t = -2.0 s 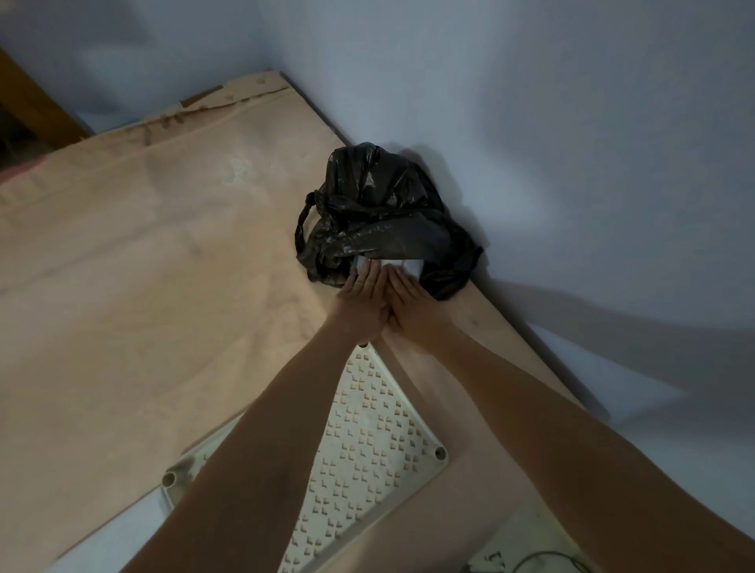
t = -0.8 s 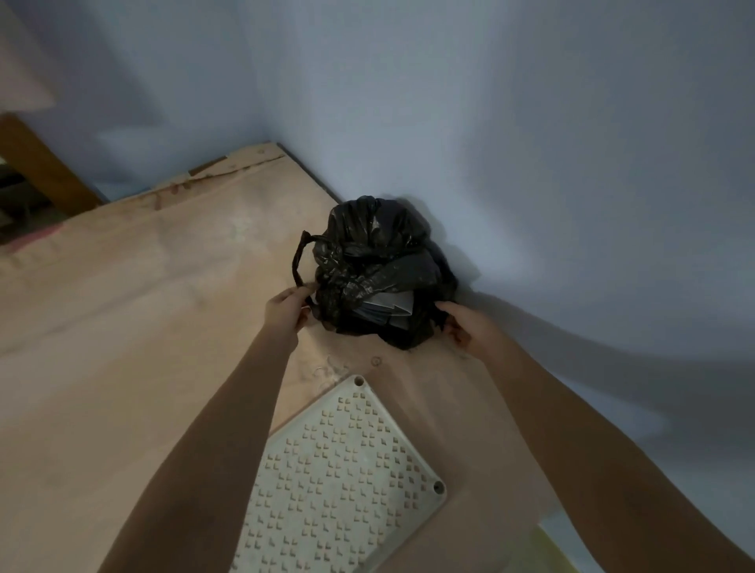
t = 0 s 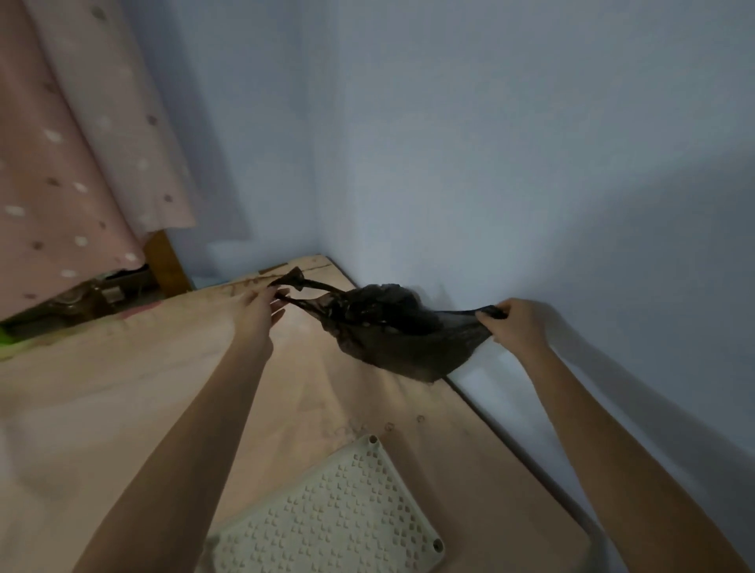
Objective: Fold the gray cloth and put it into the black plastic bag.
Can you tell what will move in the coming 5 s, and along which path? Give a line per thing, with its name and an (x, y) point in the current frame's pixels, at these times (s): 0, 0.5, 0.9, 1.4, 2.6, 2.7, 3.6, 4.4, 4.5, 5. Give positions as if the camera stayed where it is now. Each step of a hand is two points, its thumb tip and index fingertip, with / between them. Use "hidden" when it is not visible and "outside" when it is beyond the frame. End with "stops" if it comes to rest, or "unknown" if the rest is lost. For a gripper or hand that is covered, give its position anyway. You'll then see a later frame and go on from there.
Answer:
black plastic bag: (395, 331) (413, 348) (420, 355) (414, 324) (427, 379) (426, 381) (419, 403) (419, 392) stops
left hand: (274, 287)/(279, 285) (354, 342)/(320, 338) (324, 322)/(326, 336) (313, 216)/(317, 224) (400, 323)/(405, 344) (403, 324)/(404, 332) (423, 356)/(425, 375) (421, 385)/(412, 373) (419, 378)/(407, 368) (440, 365)/(436, 373)
right hand: (479, 312)/(489, 316) (481, 305)/(486, 297) (512, 291)/(516, 295) (500, 227)/(497, 221) (469, 297)/(459, 325) (462, 299)/(444, 322) (419, 359)/(405, 358) (432, 341)/(421, 351) (428, 341)/(418, 353) (429, 348)/(421, 354)

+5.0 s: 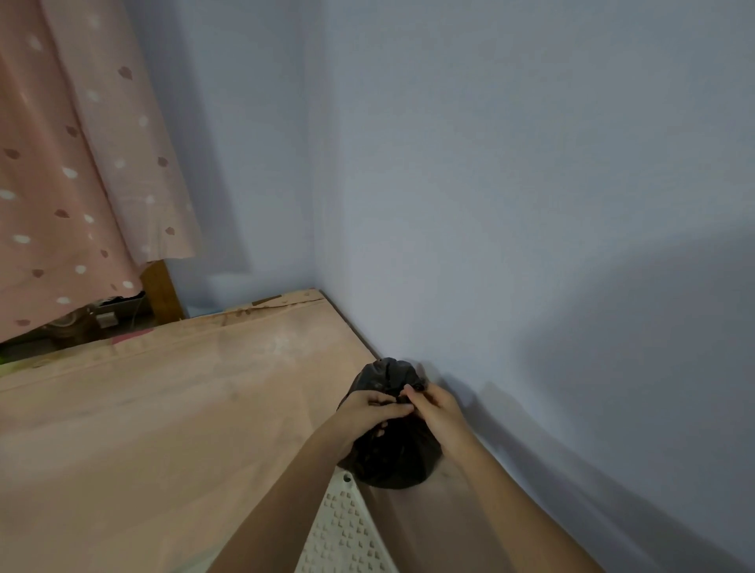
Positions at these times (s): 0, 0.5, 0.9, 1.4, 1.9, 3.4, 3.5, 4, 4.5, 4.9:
black plastic bag: (392, 434) (390, 422) (388, 414) (385, 412) (389, 414) (386, 408) (388, 409) (388, 393) stops
left hand: (412, 405)/(409, 413) (374, 391)/(372, 387) (340, 386)/(337, 386) (312, 381)/(308, 382) (303, 387)/(298, 391) (348, 434)/(352, 395) (356, 417)/(360, 381) (362, 409)/(355, 378) (305, 466)/(299, 434) outside/(182, 541)
right hand: (404, 387)/(396, 393) (424, 394)/(419, 393) (460, 397)/(450, 402) (477, 409)/(466, 412) (483, 415)/(468, 414) (365, 426)/(371, 386) (366, 427)/(373, 387) (362, 442)/(371, 401) (306, 473)/(309, 437) outside/(209, 531)

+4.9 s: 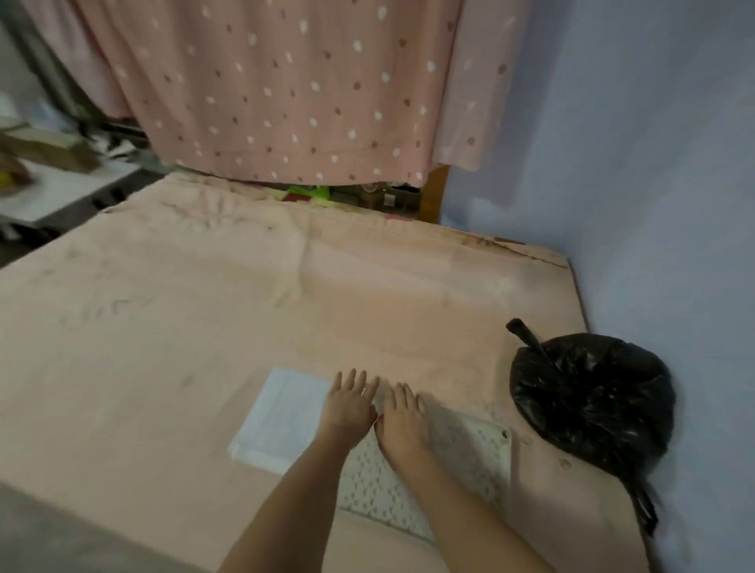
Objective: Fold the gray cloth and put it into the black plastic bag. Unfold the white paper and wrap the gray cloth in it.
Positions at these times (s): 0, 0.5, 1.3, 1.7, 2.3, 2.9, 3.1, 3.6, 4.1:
white paper pad with gray center: (283, 421) (283, 421) (287, 420) (224, 399) (24, 459) (11, 443) (61, 426) (110, 426) (96, 432)
left hand: (373, 401)/(374, 370) (276, 426)/(277, 393) (273, 405)/(266, 409) (197, 390)/(202, 384) outside outside (29, 419)/(27, 414) (89, 412)/(87, 409) (73, 417)/(77, 406)
right hand: (378, 406)/(391, 378) (289, 430)/(299, 394) (287, 413)/(319, 410) (235, 394)/(249, 394) (37, 455)/(54, 447) (15, 442)/(33, 436) (66, 427)/(81, 422) (121, 430)/(124, 440) (106, 439)/(104, 448)

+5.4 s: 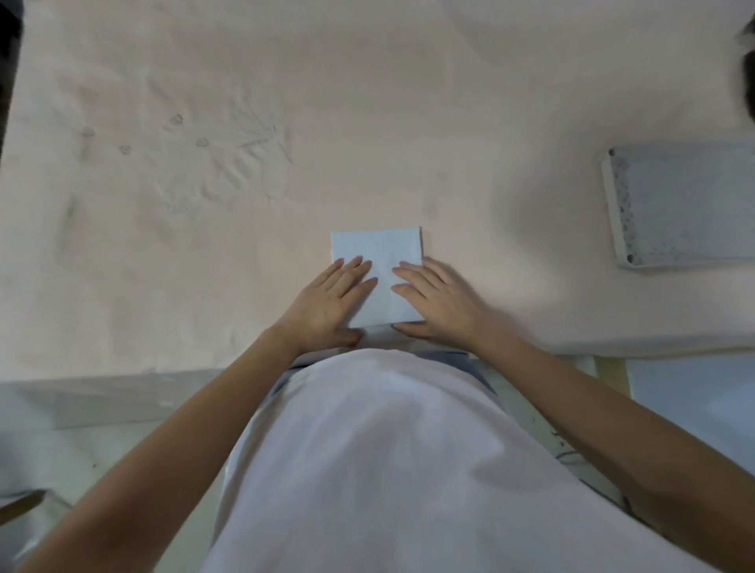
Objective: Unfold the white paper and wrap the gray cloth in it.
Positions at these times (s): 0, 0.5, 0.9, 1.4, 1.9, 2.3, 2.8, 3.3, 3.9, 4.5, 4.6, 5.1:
white paper pad with gray center: (379, 279) (380, 279) (375, 230) (375, 230) (375, 223) (375, 226) (375, 218) (374, 188) (376, 184) (378, 207) stops
left hand: (362, 330)/(370, 273) (355, 267)/(364, 258) (343, 163)/(334, 154) (340, 169)/(330, 162) (366, 191)/(356, 145) (360, 210)/(369, 175) (353, 146)/(348, 147) (350, 82)/(347, 69) (357, 78)/(338, 58) (400, 158)/(371, 141) (398, 162)/(369, 144) (368, 150)/(361, 136)
right hand: (395, 320)/(398, 282) (416, 268)/(412, 258) (406, 170)/(414, 146) (405, 175)/(411, 154) (399, 186)/(403, 146) (394, 211)/(386, 170) (405, 159)/(403, 155) (397, 94)/(410, 89) (405, 90)/(411, 96) (385, 231)/(404, 221) (380, 235)/(400, 228) (375, 237)/(382, 245)

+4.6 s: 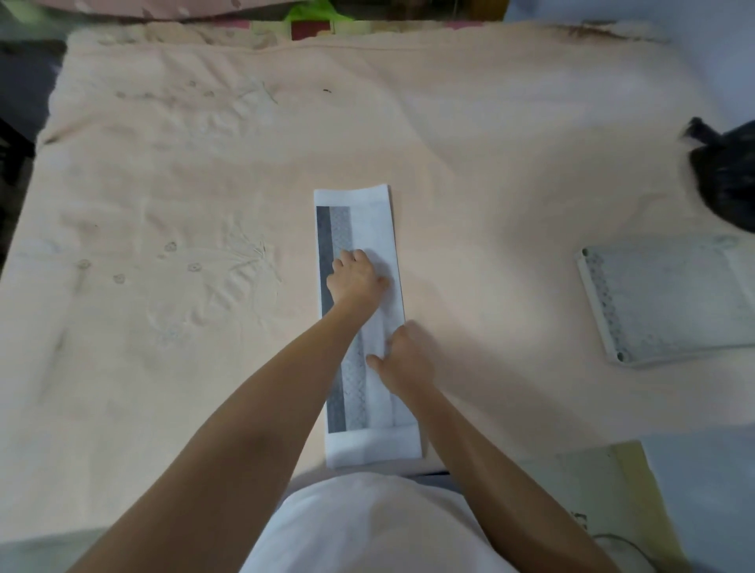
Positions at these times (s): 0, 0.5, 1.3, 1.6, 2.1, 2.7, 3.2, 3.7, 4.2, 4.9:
white paper pad with gray center: (366, 325) (362, 329) (403, 333) (437, 318) (454, 313) (450, 320) (453, 321) (443, 322) (439, 323) (406, 323)
left hand: (383, 275)/(355, 259) (353, 269)/(347, 255) (447, 220)/(442, 228) (500, 223)/(497, 233) (520, 246)/(513, 253) (484, 238)/(478, 248) (345, 264)/(331, 257) (370, 271)/(362, 272) (358, 255)/(350, 261) (258, 243)/(252, 239)
right hand: (370, 353)/(390, 341) (364, 360)/(371, 370) (493, 337)/(496, 345) (554, 338)/(555, 344) (566, 351)/(566, 359) (529, 329)/(532, 328) (370, 360)/(382, 348) (349, 357)/(377, 351) (369, 370)/(378, 375) (258, 405)/(269, 403)

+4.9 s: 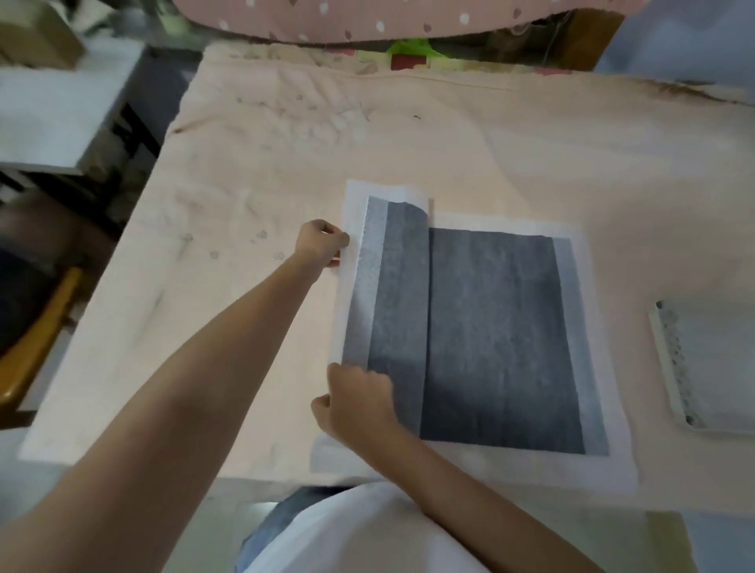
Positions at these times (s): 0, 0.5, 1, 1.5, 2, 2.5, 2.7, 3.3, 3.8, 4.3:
white paper pad with gray center: (470, 340) (415, 327) (415, 329) (421, 335) (421, 335) (427, 349) (429, 352) (446, 340) (502, 365) (461, 314)
left hand: (341, 243)/(339, 238) (266, 255)/(264, 252) (263, 259)/(252, 250) (372, 426)/(381, 385) (390, 491)/(388, 443) (383, 495)/(386, 456) (386, 483)/(382, 463) (359, 419)/(357, 403) (374, 270)/(358, 259) (402, 111)/(382, 115)
right hand: (325, 388)/(336, 388) (236, 383)/(241, 386) (223, 397)/(248, 385) (411, 452)/(414, 424) (493, 508)/(495, 459) (505, 495)/(499, 473) (514, 484)/(502, 474) (576, 431)/(565, 431) outside (593, 122)/(607, 145)

